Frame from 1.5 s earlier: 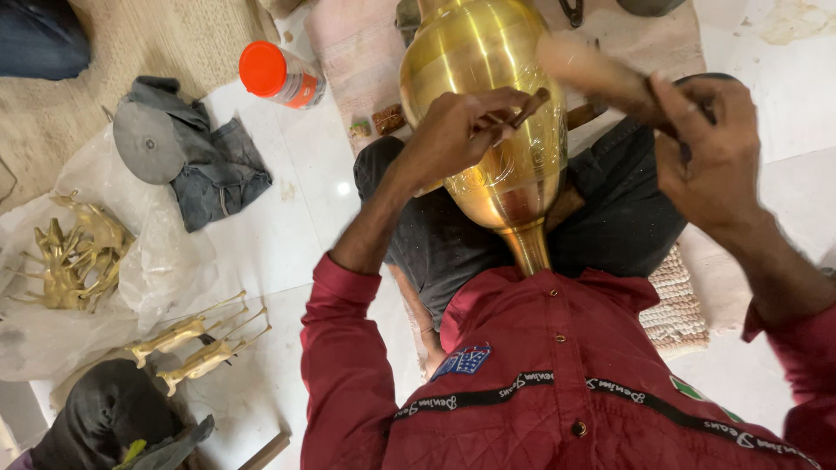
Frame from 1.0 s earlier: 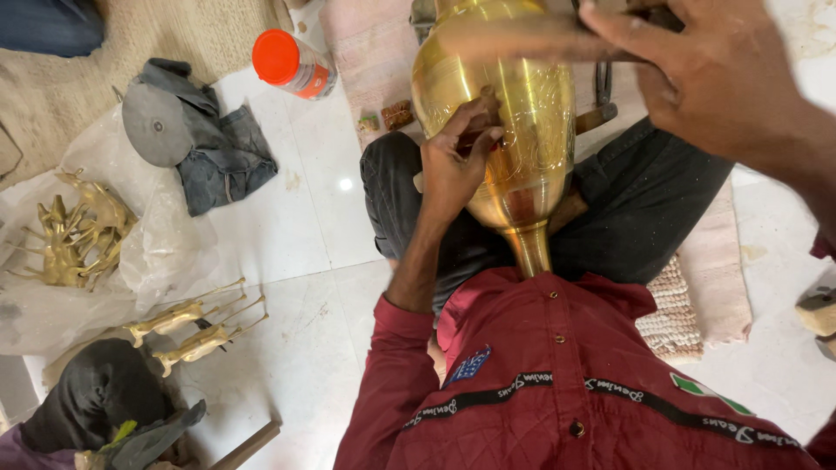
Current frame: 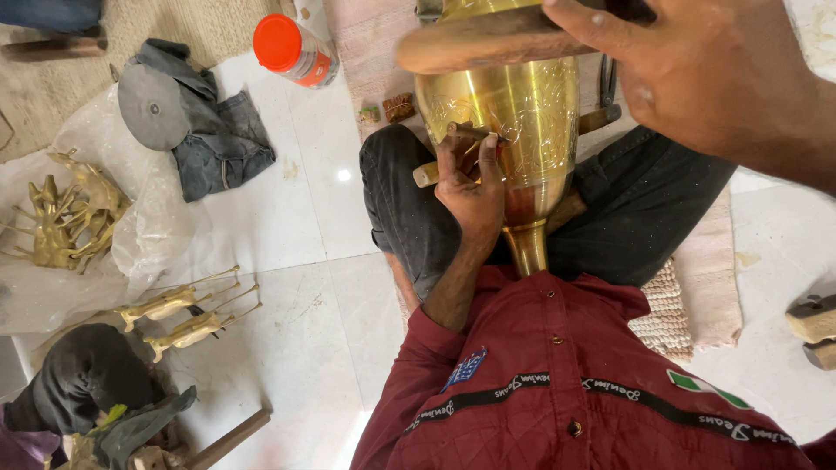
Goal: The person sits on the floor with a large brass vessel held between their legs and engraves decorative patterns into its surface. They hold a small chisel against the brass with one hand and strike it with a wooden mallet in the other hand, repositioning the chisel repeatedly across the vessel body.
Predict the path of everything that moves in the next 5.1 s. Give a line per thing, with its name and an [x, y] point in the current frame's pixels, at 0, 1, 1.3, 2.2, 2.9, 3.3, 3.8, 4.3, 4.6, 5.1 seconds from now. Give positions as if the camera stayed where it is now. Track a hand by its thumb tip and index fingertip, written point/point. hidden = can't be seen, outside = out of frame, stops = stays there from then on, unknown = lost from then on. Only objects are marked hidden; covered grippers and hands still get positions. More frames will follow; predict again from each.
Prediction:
wooden stick mallet: [522, 35] [603, 132] [623, 105] [630, 123] [596, 141] [600, 113] [660, 102] [617, 164] [645, 179] [684, 100]
small metal chisel: [473, 133] [538, 102] [540, 103] [557, 120] [527, 113] [529, 112] [550, 124] [556, 143] [559, 152] [536, 125]
left hand: [488, 142]/[463, 123] [525, 121]/[548, 86] [528, 125]/[552, 75] [528, 133]/[565, 106] [518, 136]/[534, 89] [518, 132]/[532, 88] [527, 136]/[562, 104] [527, 143]/[570, 125] [528, 148]/[570, 140] [518, 143]/[542, 102]
right hand: [625, 58]/[571, 21] [626, 177]/[631, 135] [646, 154]/[655, 108] [650, 172]/[660, 120] [615, 189]/[629, 142] [630, 161]/[631, 114] [646, 173]/[677, 120] [625, 217]/[647, 176] [627, 220]/[669, 187] [666, 167]/[716, 111]

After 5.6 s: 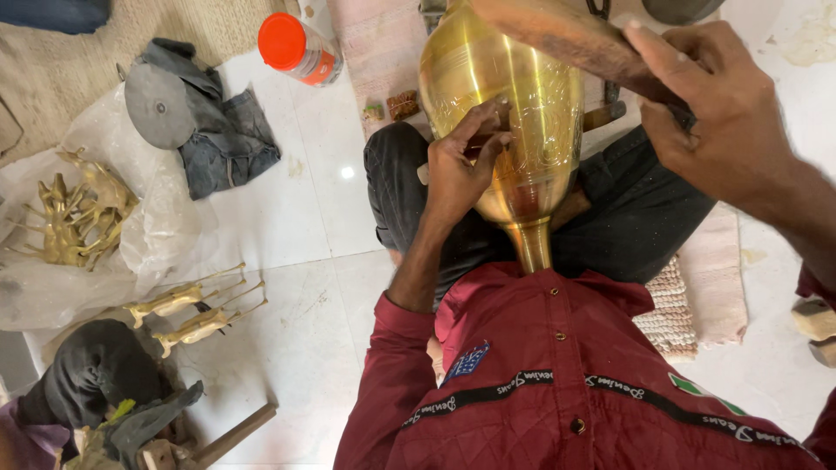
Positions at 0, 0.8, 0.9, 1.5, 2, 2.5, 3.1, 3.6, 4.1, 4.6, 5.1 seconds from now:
wooden stick mallet: [590, 47] [573, 68] [567, 84] [589, 88] [608, 134] [606, 112] [629, 85] [619, 148] [625, 163] [600, 132] [590, 119]
small metal chisel: [503, 121] [509, 118] [509, 123] [517, 125] [528, 142] [518, 125] [535, 125] [551, 140] [551, 158] [516, 138] [523, 145]
left hand: [503, 139]/[495, 95] [505, 143]/[499, 102] [506, 141]/[498, 104] [511, 144]/[513, 103] [516, 153]/[538, 125] [516, 148]/[516, 101] [517, 146]/[532, 103] [514, 143]/[559, 118] [522, 158]/[564, 141] [512, 161]/[516, 117] [518, 158]/[525, 136]
right hand: [673, 94]/[616, 65] [648, 99]/[611, 65] [649, 110]/[604, 78] [655, 130]/[635, 84] [658, 184]/[649, 144] [657, 163]/[649, 118] [643, 150]/[668, 80] [646, 199]/[655, 152] [640, 215]/[655, 170] [643, 177]/[638, 138] [660, 148]/[626, 114]

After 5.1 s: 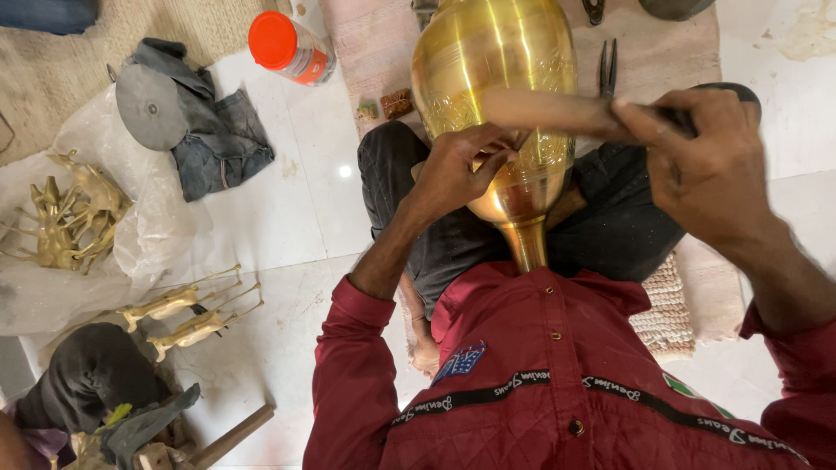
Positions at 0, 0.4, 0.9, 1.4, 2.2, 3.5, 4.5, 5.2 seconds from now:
wooden stick mallet: [585, 116] [636, 135] [616, 177] [603, 178] [644, 181] [577, 104] [583, 79] [594, 90]
small metal chisel: [519, 142] [539, 139] [551, 169] [559, 171] [548, 161] [524, 135] [507, 143] [484, 125]
left hand: [514, 156]/[520, 133] [515, 156]/[545, 120] [526, 168]/[561, 157] [532, 168]/[572, 157] [531, 161]/[564, 145] [515, 152]/[526, 122] [500, 161]/[503, 125] [489, 139]/[483, 100]
right hand: [656, 144]/[622, 110] [653, 184]/[665, 128] [631, 221]/[647, 186] [618, 225]/[631, 181] [646, 221]/[674, 188] [648, 140]/[618, 99] [645, 125]/[625, 82] [651, 140]/[635, 79]

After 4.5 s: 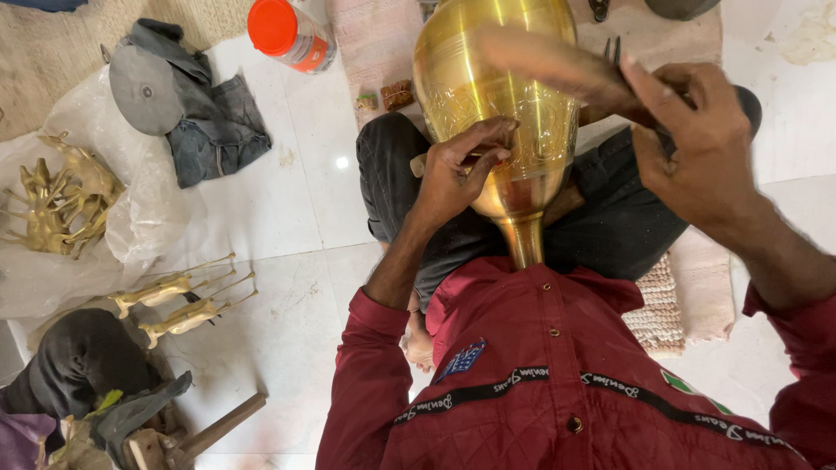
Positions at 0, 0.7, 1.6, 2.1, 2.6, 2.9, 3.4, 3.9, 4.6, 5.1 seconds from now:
wooden stick mallet: [585, 76] [596, 87] [637, 37] [641, 23] [572, 11] [551, 66] [571, 56] [524, 68] [582, 31] [567, 50]
small metal chisel: [507, 138] [484, 119] [531, 81] [529, 79] [506, 91] [487, 120] [485, 120] [485, 123] [496, 110] [500, 107]
left hand: [500, 156]/[504, 120] [489, 134]/[484, 94] [523, 109]/[535, 59] [522, 106]/[530, 61] [510, 112]/[500, 73] [505, 127]/[487, 108] [500, 125]/[470, 104] [501, 129]/[473, 113] [505, 122]/[484, 92] [509, 120]/[495, 90]
right hand: [645, 125]/[627, 80] [651, 140]/[637, 78] [680, 92]/[679, 34] [669, 63]/outside [649, 52]/outside [649, 59]/[593, 45] [638, 55]/[602, 36] [618, 71]/[563, 48] [687, 59]/[629, 15] [677, 66]/[609, 24]

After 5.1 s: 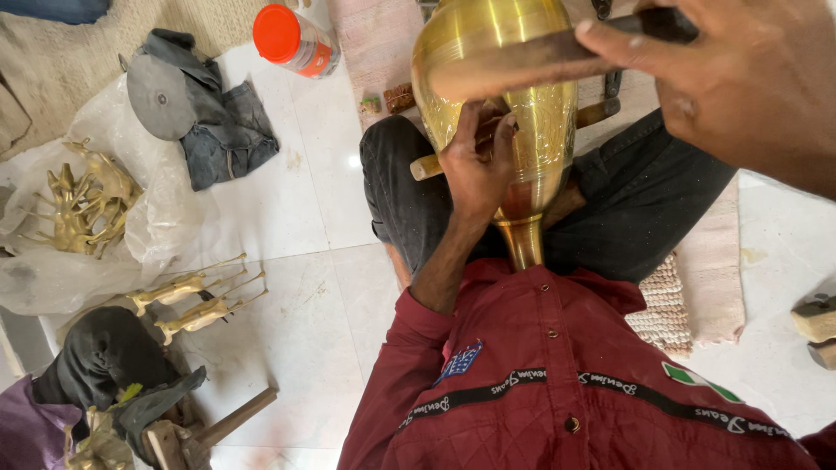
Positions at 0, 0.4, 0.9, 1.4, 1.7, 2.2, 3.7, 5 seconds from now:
wooden stick mallet: [559, 56] [634, 49] [673, 99] [702, 166] [626, 133] [629, 43] [605, 61] [521, 69]
small metal chisel: [500, 110] [531, 90] [561, 98] [570, 133] [540, 76] [522, 76] [518, 92] [492, 123]
left hand: [509, 122]/[495, 93] [518, 114]/[528, 69] [535, 116]/[571, 73] [545, 140]/[587, 119] [532, 104]/[549, 57] [519, 106]/[516, 51] [514, 117]/[514, 64] [502, 139]/[478, 110]
right hand: [670, 70]/[599, 31] [719, 87]/[695, 27] [683, 152]/[709, 91] [644, 209]/[695, 175] [645, 189]/[653, 136] [692, 91]/[680, 43] [701, 80]/[657, 52] [630, 67]/[556, 49]

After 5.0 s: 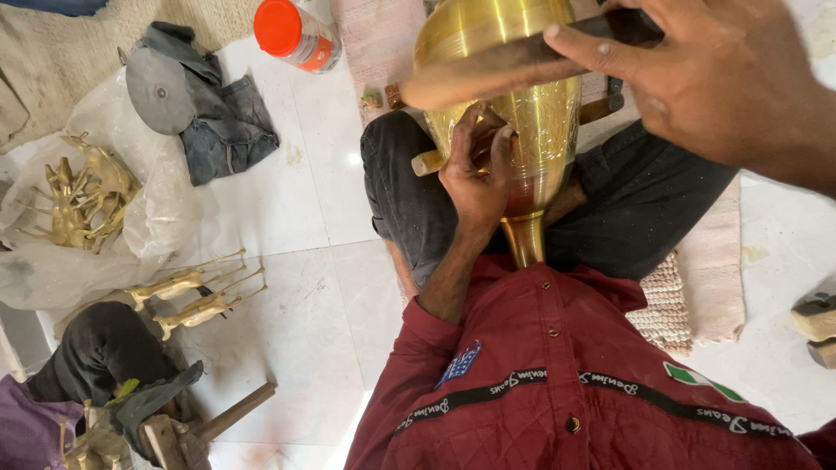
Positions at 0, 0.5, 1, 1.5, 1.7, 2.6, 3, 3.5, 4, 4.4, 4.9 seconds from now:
wooden stick mallet: [525, 63] [508, 88] [524, 111] [590, 66] [593, 58] [535, 92] [595, 44] [578, 47] [660, 60] [651, 80] [656, 110]
small metal chisel: [494, 119] [490, 129] [494, 144] [475, 140] [485, 130] [485, 139] [509, 101] [507, 104] [549, 87] [554, 90] [567, 107]
left hand: [504, 135]/[481, 106] [504, 142]/[477, 121] [505, 148]/[485, 132] [494, 146]/[469, 131] [502, 135]/[478, 118] [505, 131]/[492, 119] [518, 119]/[507, 84] [511, 125]/[495, 88] [532, 110]/[552, 68] [529, 113]/[553, 70] [535, 113]/[579, 91]
right hand: [635, 61]/[561, 43] [612, 84]/[530, 63] [598, 122]/[545, 88] [681, 88]/[615, 56] [668, 60]/[613, 34] [621, 97]/[557, 70] [702, 64]/[635, 24] [693, 67]/[632, 29] [719, 115]/[713, 64] [705, 134]/[699, 85] [693, 169]/[699, 114]

